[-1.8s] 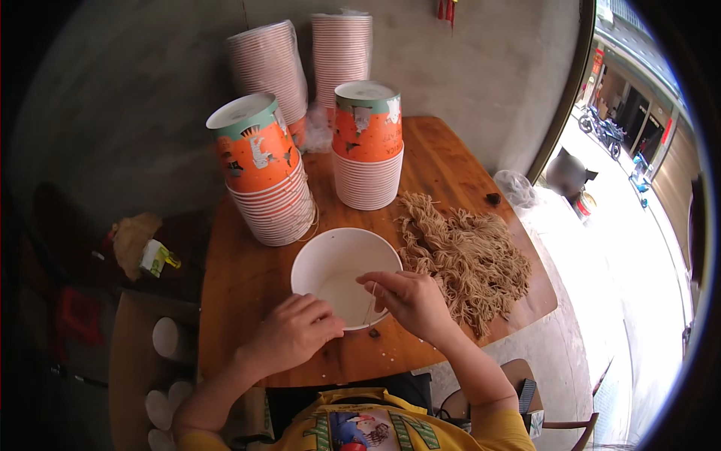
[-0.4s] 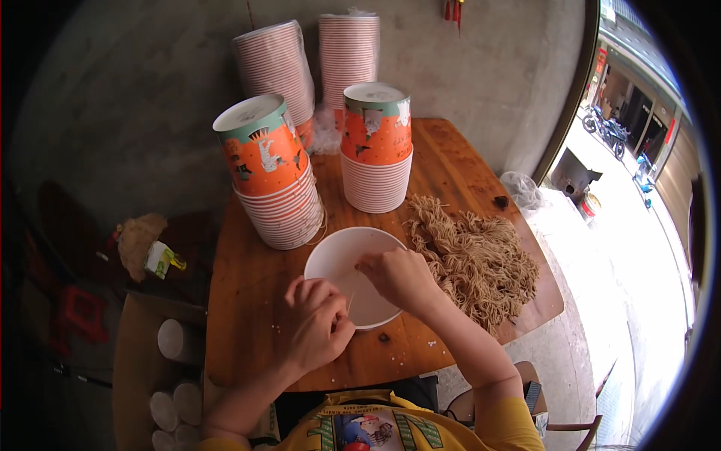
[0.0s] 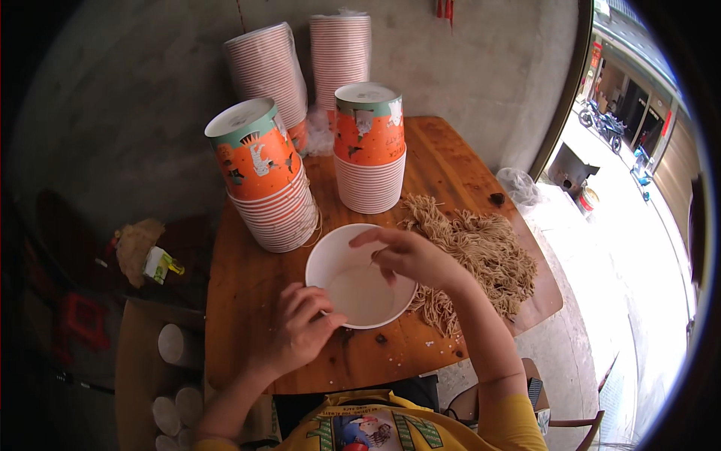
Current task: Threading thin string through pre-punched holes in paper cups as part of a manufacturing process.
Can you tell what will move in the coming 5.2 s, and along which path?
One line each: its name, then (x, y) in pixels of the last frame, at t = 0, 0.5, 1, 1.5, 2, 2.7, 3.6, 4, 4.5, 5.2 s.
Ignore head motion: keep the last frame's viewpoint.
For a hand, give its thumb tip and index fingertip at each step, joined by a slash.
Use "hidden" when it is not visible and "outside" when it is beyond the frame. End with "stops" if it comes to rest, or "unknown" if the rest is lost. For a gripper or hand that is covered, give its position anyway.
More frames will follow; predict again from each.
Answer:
orange printed paper cup: (360, 276) (326, 286) (322, 293) (316, 286) (305, 291) (303, 293) (307, 294) (320, 300) (329, 296) (338, 291)
thin tan string: (367, 268) (364, 254) (368, 271) (362, 283) (325, 275) (321, 278) (327, 286) (327, 292) (315, 286) (318, 287)
left hand: (331, 324)/(339, 319) (268, 284)/(274, 290) (267, 276)/(279, 277) (361, 316)/(354, 288) (313, 323)/(320, 278) (307, 329)/(321, 284) (332, 335)/(342, 295) (362, 315)/(358, 312) (366, 292)/(361, 293) (397, 286)/(397, 290)
right hand: (378, 256)/(362, 249) (471, 231)/(458, 213) (457, 232)/(447, 240) (392, 303)/(394, 304) (349, 311)/(353, 304) (351, 308)/(357, 305) (352, 314)/(361, 310) (378, 320)/(382, 314) (404, 295)/(401, 288) (411, 279)/(380, 275)

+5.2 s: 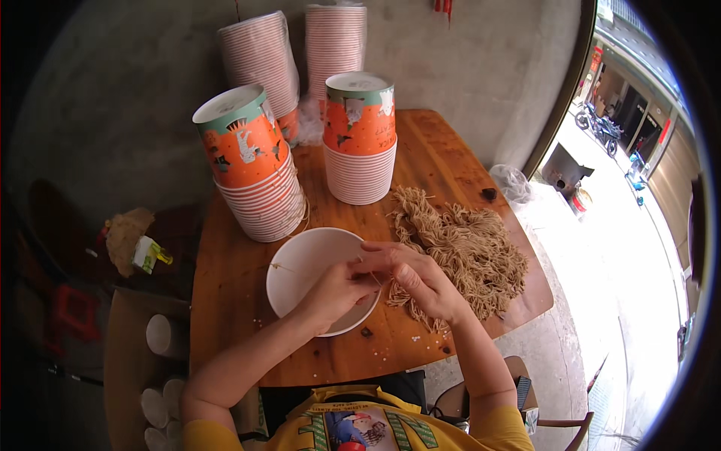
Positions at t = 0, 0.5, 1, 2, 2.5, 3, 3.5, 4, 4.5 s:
left hand: (383, 279)/(384, 283) (386, 279)/(390, 286) (376, 275)/(379, 274) (376, 292)/(371, 269) (374, 292)/(373, 273) (376, 298)/(373, 282) (375, 302)/(373, 286) (376, 302)/(370, 288) (368, 312)/(362, 297)
right hand: (397, 271)/(366, 267) (398, 272)/(394, 260) (383, 294)/(394, 290) (393, 290)/(391, 279) (390, 293)/(391, 285) (391, 296)/(393, 287) (402, 294)/(397, 290) (389, 301)/(390, 285) (388, 312)/(391, 307)

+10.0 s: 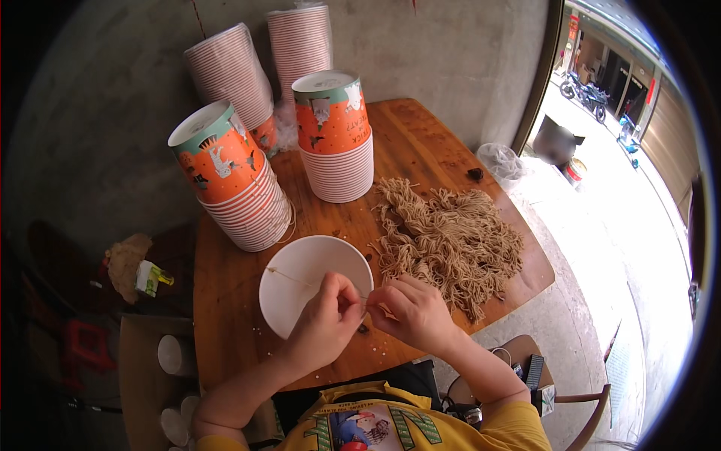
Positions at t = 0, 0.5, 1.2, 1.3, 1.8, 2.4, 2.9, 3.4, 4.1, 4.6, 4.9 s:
orange printed paper cup: (315, 290) (320, 288) (321, 285) (322, 285) (289, 319) (194, 107) (212, 145) stops
orange printed paper cup: (331, 114) (331, 114) (331, 114) (331, 114) (331, 114) (331, 114) (331, 114) (328, 112) (330, 167) (285, 269) (287, 269)
thin tan string: (310, 285) (349, 270) (329, 279) (328, 281) (351, 262) (261, 131) (275, 183) hidden hidden hidden hidden
left hand: (362, 307)/(350, 296) (355, 343)/(343, 330) (331, 326)/(325, 327) (332, 331)/(325, 332) (266, 295)/(259, 279) (118, 117)/(157, 78) (182, 152)/(178, 133) (196, 206)/(186, 190) (302, 221)/(295, 194) (315, 301)/(310, 294) (326, 305)/(320, 296)
right hand: (375, 311)/(378, 301) (396, 297)/(387, 286) (336, 301)/(325, 289) (338, 295)/(329, 282) (364, 286)/(352, 256) (262, 57)/(256, 86) (284, 95)/(294, 71) (308, 94)/(321, 85) (414, 168)/(395, 149) (423, 276)/(416, 272) (419, 268)/(413, 263)

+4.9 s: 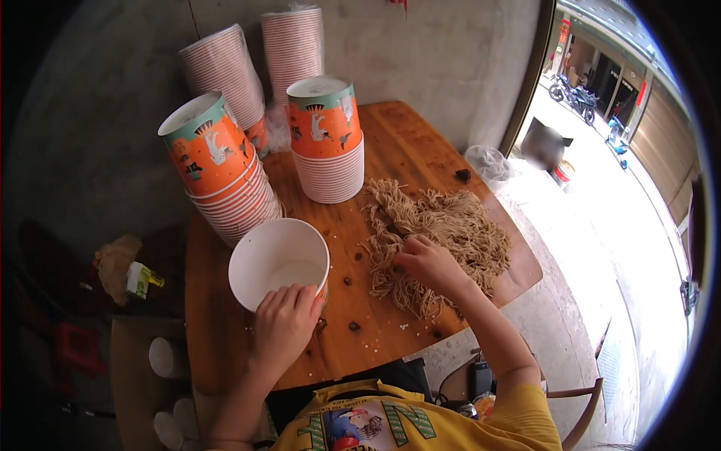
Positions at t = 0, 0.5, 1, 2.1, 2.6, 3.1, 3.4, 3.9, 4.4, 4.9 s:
thin tan string: hidden (394, 267) (356, 324) (321, 331) (326, 308) (322, 303) (319, 301) (320, 299) (320, 295) (318, 291)
left hand: (318, 303)/(311, 294) (333, 318)/(334, 298) (358, 345)/(363, 336) (315, 336)/(311, 331) (303, 311)/(304, 296) (305, 310)/(310, 288) (305, 309)/(310, 287) (306, 308)/(311, 285) (309, 293)/(313, 289) (304, 260)/(306, 268)
right hand: (408, 266)/(402, 262) (405, 270)/(400, 266) (370, 318)/(363, 311) (331, 329)/(329, 327) (328, 308)/(336, 305) (324, 304)/(332, 299) (322, 302)/(330, 299) (322, 300)/(330, 295) (319, 301)/(327, 293) (329, 308)/(334, 306)

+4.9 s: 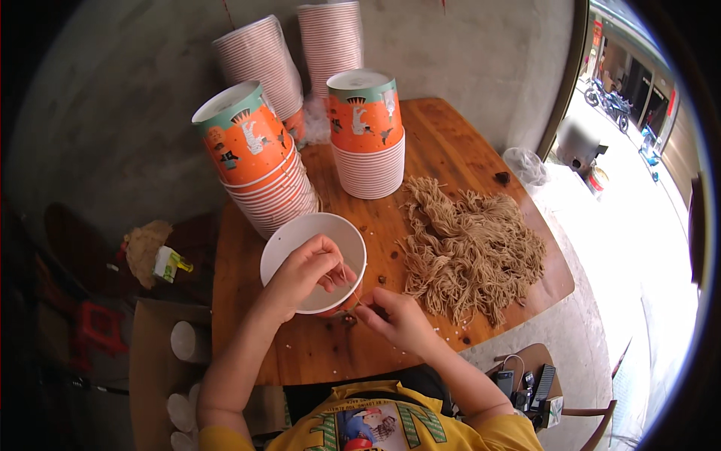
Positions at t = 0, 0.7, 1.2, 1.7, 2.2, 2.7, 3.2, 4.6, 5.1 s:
orange printed paper cup: (313, 265) (319, 268) (319, 265) (324, 265) (324, 264) (327, 260) stops
thin tan string: (350, 289) (365, 259) (381, 255) (383, 259) (366, 272) (364, 275) (367, 278) (372, 279) (379, 280)
left hand: (339, 257)/(340, 264) (365, 275)/(368, 279) (365, 267)/(367, 273) (365, 279)/(364, 268) (363, 278)/(363, 257) (358, 284)/(363, 263) (358, 278)/(357, 271) (369, 281)/(358, 260) (369, 280)/(359, 262)
right hand: (360, 307)/(365, 305) (358, 248)/(346, 246) (370, 282)/(385, 281) (397, 260)/(395, 256) (373, 278)/(382, 270) (372, 279)/(378, 272) (373, 281)/(376, 274) (383, 289)/(382, 279) (386, 275)/(385, 276)

